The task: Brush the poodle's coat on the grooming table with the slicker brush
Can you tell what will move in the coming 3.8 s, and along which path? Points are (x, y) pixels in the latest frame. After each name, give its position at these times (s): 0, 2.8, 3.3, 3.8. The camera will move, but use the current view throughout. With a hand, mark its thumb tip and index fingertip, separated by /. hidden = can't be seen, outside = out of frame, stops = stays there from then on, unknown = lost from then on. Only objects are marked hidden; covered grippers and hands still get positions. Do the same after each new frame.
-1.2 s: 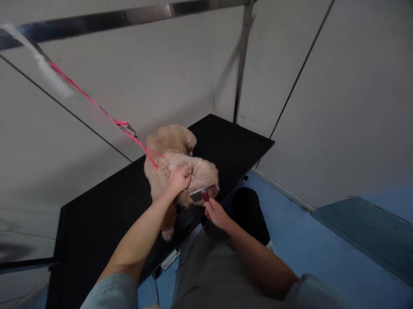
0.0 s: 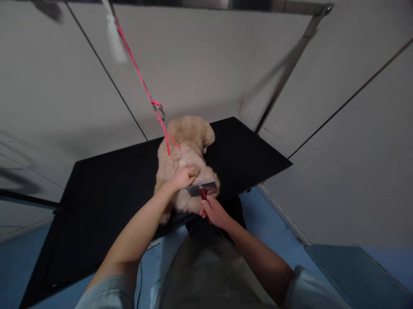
slicker brush with red handle: (203, 191) (247, 185) (204, 240) (207, 205)
left hand: (193, 177)/(194, 179) (197, 190)/(197, 191) (201, 191)/(205, 192) (202, 187)/(204, 191)
right hand: (200, 213)/(201, 218) (248, 189)/(247, 197) (213, 238)/(212, 246) (212, 220)/(210, 225)

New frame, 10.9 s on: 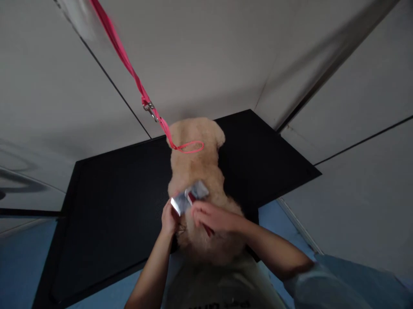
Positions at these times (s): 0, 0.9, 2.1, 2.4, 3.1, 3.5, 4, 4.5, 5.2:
slicker brush with red handle: (191, 199) (201, 159) (194, 113) (191, 143) (222, 209) (229, 241) (196, 205) (197, 200) (189, 200)
apricot poodle: (200, 185) (207, 170) (198, 164) (201, 169) (207, 182) (210, 186) (208, 179) stops
left hand: (172, 201)/(179, 196) (188, 172)/(193, 160) (194, 162)/(186, 148) (194, 180)/(185, 160) (201, 189)/(203, 177) (215, 183)/(217, 180) (211, 166)/(213, 167) (212, 163)/(214, 163) (212, 161)/(213, 162)
right hand: (199, 224)/(196, 230) (198, 167)/(200, 171) (185, 121)/(187, 128) (190, 141)/(192, 146) (223, 232)/(228, 237) (226, 261)/(226, 261) (197, 238)/(195, 237) (184, 221)/(183, 222) (174, 220)/(176, 220)

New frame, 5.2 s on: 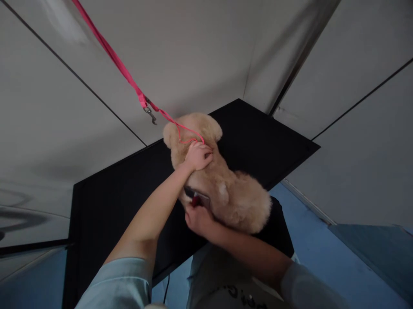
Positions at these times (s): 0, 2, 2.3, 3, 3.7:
slicker brush with red handle: (197, 198) (191, 206) (187, 223) (221, 220) (235, 242)
left hand: (212, 154)/(213, 155) (203, 140)/(214, 156) unknown
right hand: (186, 221)/(188, 220) (190, 224)/(186, 225) (178, 231)/(178, 232) (218, 241)/(220, 247) (249, 263)/(236, 259)

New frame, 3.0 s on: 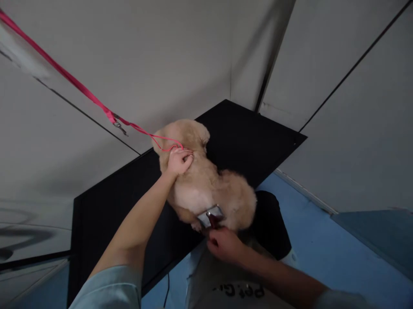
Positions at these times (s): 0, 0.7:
slicker brush with red handle: (212, 218) (227, 239)
left hand: (192, 156)/(194, 156) (216, 208)/(216, 194)
right hand: (209, 239)/(212, 244) (241, 258)/(229, 255)

